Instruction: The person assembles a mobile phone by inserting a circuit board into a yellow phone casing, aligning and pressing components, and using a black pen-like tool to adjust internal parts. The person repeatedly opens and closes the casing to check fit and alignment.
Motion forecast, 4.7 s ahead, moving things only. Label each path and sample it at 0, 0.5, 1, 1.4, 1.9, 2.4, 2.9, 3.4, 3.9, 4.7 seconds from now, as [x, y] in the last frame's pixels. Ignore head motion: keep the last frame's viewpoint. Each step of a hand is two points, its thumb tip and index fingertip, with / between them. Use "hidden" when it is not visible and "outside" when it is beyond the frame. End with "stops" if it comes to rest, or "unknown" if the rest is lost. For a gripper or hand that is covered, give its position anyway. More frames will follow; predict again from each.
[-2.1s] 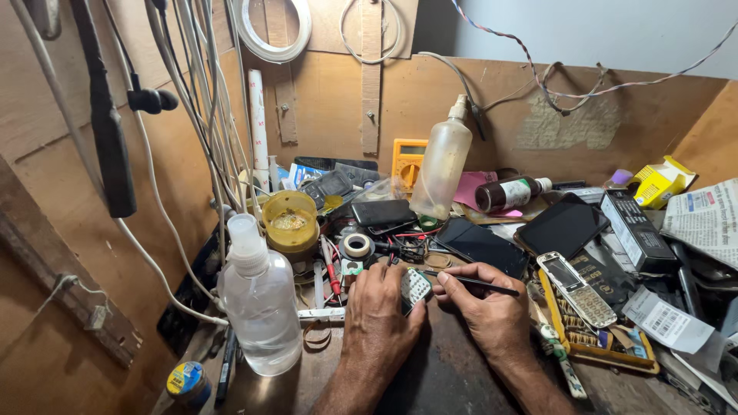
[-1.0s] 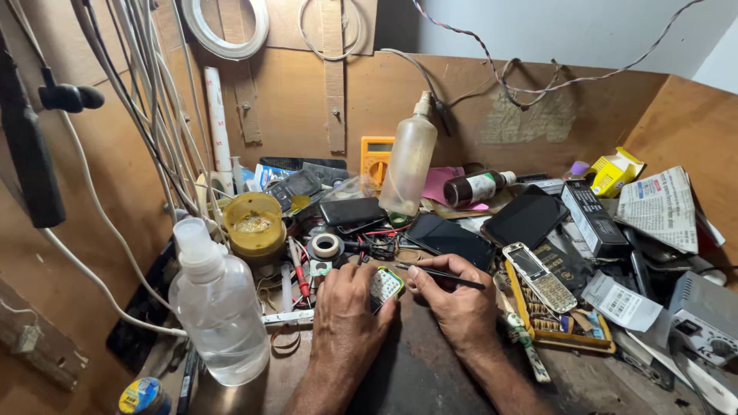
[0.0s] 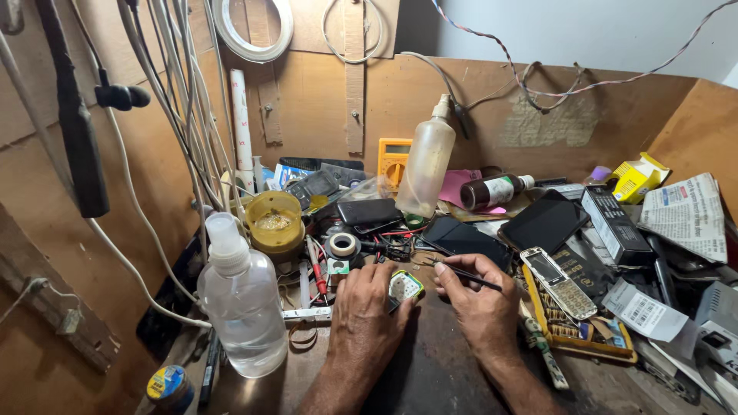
yellow phone casing: [409, 288] [412, 288] [412, 289] [412, 288] [405, 275] [381, 271] [387, 275] [398, 266] [416, 262] [428, 275]
phone circuit board: [400, 289] [402, 289] [403, 290] [403, 289] [393, 282] [376, 273] [387, 269] [395, 267] [413, 263] [426, 274]
black tweezers: [464, 273] [452, 273] [451, 272] [447, 278] [441, 283] [424, 289] stops
left hand: [409, 303]/[392, 264] [410, 302]/[392, 260] [411, 304]/[393, 261] [411, 304]/[391, 259] [408, 287]/[389, 254] [380, 247]/[389, 250] [371, 255]/[393, 252] [378, 253]/[392, 239] [402, 259]/[402, 241] [408, 263]/[407, 249]
right hand: [440, 268]/[444, 263] [438, 272]/[442, 266] [441, 270]/[444, 261] [440, 276]/[443, 262] [432, 286]/[431, 265] [404, 306]/[421, 257] [389, 296]/[406, 266] [393, 298]/[406, 266] [421, 291]/[413, 260] [449, 265]/[431, 273]

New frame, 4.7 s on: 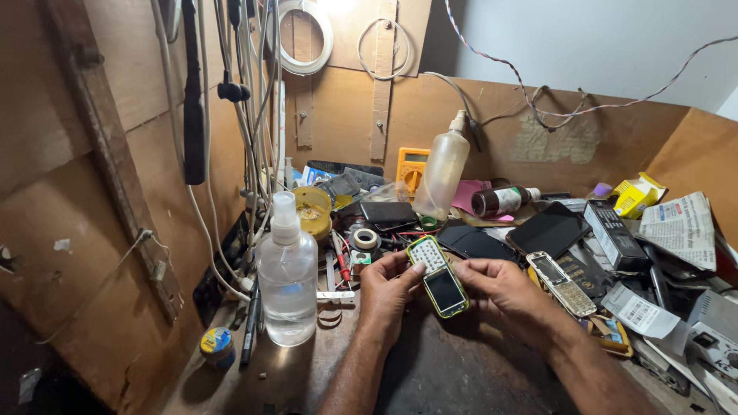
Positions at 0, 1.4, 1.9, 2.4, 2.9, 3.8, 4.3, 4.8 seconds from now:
yellow phone casing: [438, 277] [441, 274] [441, 276] [444, 272] [472, 274] [456, 288] [463, 295] [463, 295]
phone circuit board: [437, 276] [435, 277] [437, 278] [438, 273] [427, 271] [457, 288] [541, 277] [590, 288]
left hand: [420, 264]/[420, 252] [420, 253]/[434, 250] [433, 258]/[436, 252] [438, 260]/[432, 248] [416, 246]/[419, 243] [449, 294]/[447, 258] [508, 246]/[503, 248] [516, 264]/[497, 261]
right hand: [459, 267]/[441, 275] [437, 243]/[437, 256] [441, 243]/[444, 258] [443, 242]/[449, 259] [459, 241]/[473, 254] [472, 306]/[452, 259] [539, 300]/[543, 263] [582, 305]/[595, 286]

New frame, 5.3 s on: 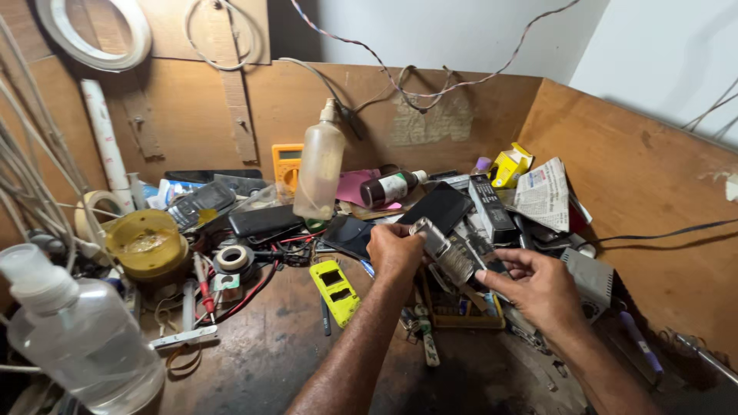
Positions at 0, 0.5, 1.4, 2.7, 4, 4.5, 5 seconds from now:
phone circuit board: [484, 255] [410, 246] [332, 267] [331, 272] [358, 271] [341, 284] [342, 286]
white phone front cover with keypad: [444, 251] [327, 278] [317, 279] [317, 284] [340, 280] [324, 291] [325, 293]
left hand: [421, 236]/[412, 236] [298, 246]/[312, 247] [298, 260]/[312, 246] [318, 256]/[307, 241] [349, 263]/[348, 248] [341, 268]/[343, 248] [343, 269]/[344, 246]
right hand: [481, 278]/[496, 257] [409, 270]/[419, 248] [325, 289]/[342, 254] [349, 267]/[348, 276] [364, 244]/[367, 205] [357, 241]/[355, 236] [351, 245]/[351, 244]

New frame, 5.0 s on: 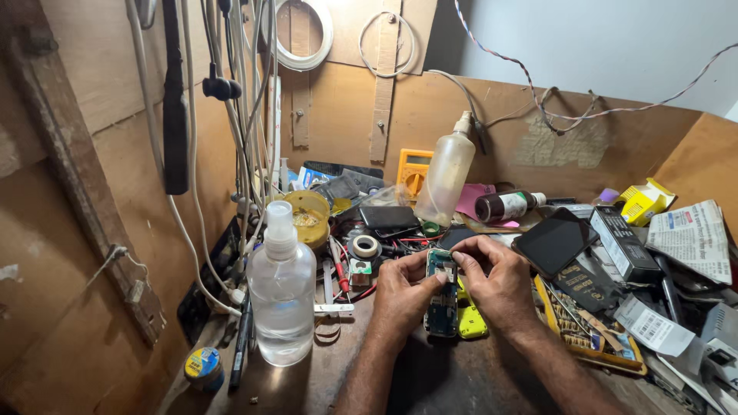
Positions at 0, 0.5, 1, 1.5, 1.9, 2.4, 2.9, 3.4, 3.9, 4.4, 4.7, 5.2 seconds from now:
yellow phone casing: [468, 314] [468, 314] [468, 314] [473, 294] [475, 279] [476, 293] stops
phone circuit board: [442, 293] [421, 278] [405, 276] [405, 277] [406, 279] [410, 281] [411, 286] [415, 292] stops
black tweezers: hidden [450, 307] [450, 307] [450, 307] [450, 307] [472, 300] [494, 293] [507, 264] [481, 268] [475, 271] [491, 264] [485, 282]
white phone front cover with keypad: [441, 295] [423, 280] [407, 279] [406, 279] [408, 282] [411, 284] [412, 289] [416, 294] stops
left hand: [445, 276]/[446, 254] [419, 261]/[422, 247] [403, 256]/[397, 235] [404, 257]/[398, 237] [407, 258]/[403, 237] [409, 261]/[402, 237] [418, 268]/[408, 240] [420, 273]/[411, 248] [422, 276]/[414, 252] [424, 276]/[417, 250] stops
right hand: [457, 254]/[455, 253] [505, 276]/[506, 274] [459, 307]/[477, 298] [465, 312]/[498, 286] [433, 303]/[463, 299] [474, 286]/[485, 287] [485, 271]/[489, 267] [475, 274]/[475, 278] [453, 268]/[456, 262] [451, 271]/[455, 262] [465, 262]/[464, 256] [461, 283]/[464, 266]

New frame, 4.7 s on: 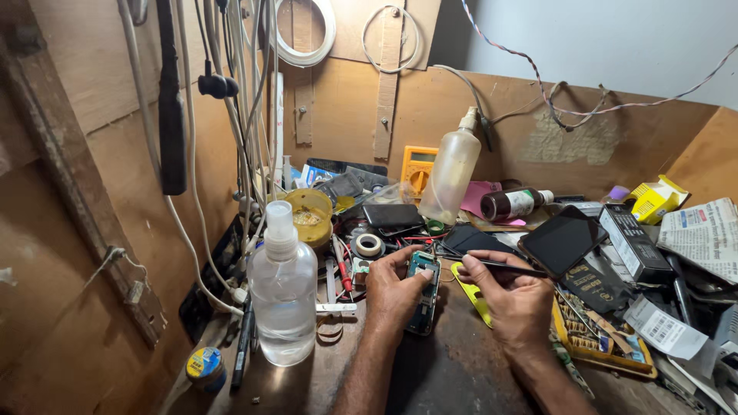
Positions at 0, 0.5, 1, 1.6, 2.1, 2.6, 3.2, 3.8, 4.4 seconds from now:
black tweezers: [496, 265] [489, 284] [482, 288] [488, 285] [504, 275] [509, 265] [492, 239] [471, 245] [473, 244]
right hand: [470, 260]/[469, 254] [466, 282]/[469, 264] [463, 286]/[464, 267] [468, 281]/[469, 266] [477, 271]/[473, 262] [480, 263]/[477, 258] [476, 240]/[469, 248] [449, 258]/[450, 263] [452, 258]/[450, 265]

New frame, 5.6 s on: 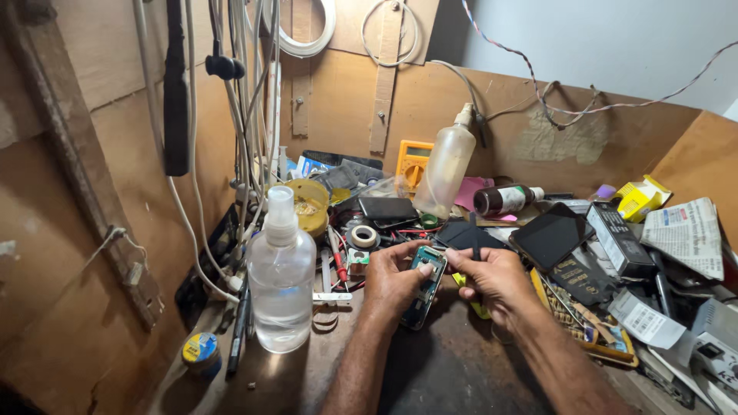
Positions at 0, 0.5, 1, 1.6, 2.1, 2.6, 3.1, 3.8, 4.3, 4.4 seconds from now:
yellow phone casing: [473, 296] [473, 296] [473, 296] [473, 296] [473, 296] [473, 296] [473, 296] [472, 289] [480, 268] [500, 269]
phone circuit board: [423, 287] [423, 288] [422, 289] [443, 256] [423, 260] [422, 274] stops
black tweezers: [474, 240] [467, 240] [463, 240] [514, 251] [494, 271] [528, 271] hidden hidden [529, 309] [529, 309]
white phone front cover with keypad: [424, 289] [424, 290] [423, 292] [444, 258] [423, 263] [422, 278] stops
left hand: [431, 266]/[431, 241] [430, 267]/[431, 243] [430, 268]/[429, 245] [428, 253]/[423, 240] [412, 249]/[409, 241] [421, 261]/[413, 242] [419, 261]/[411, 249] [400, 246]/[409, 249] [407, 255]/[413, 254] [408, 258]/[417, 254]
right hand: [449, 253]/[449, 260] [445, 253]/[444, 262] [443, 254]/[444, 262] [482, 252]/[479, 260] [471, 284]/[469, 293] [531, 280]/[536, 271] [467, 293]/[490, 280] [462, 305]/[497, 308] [504, 266]/[507, 254] [522, 246]/[521, 237]

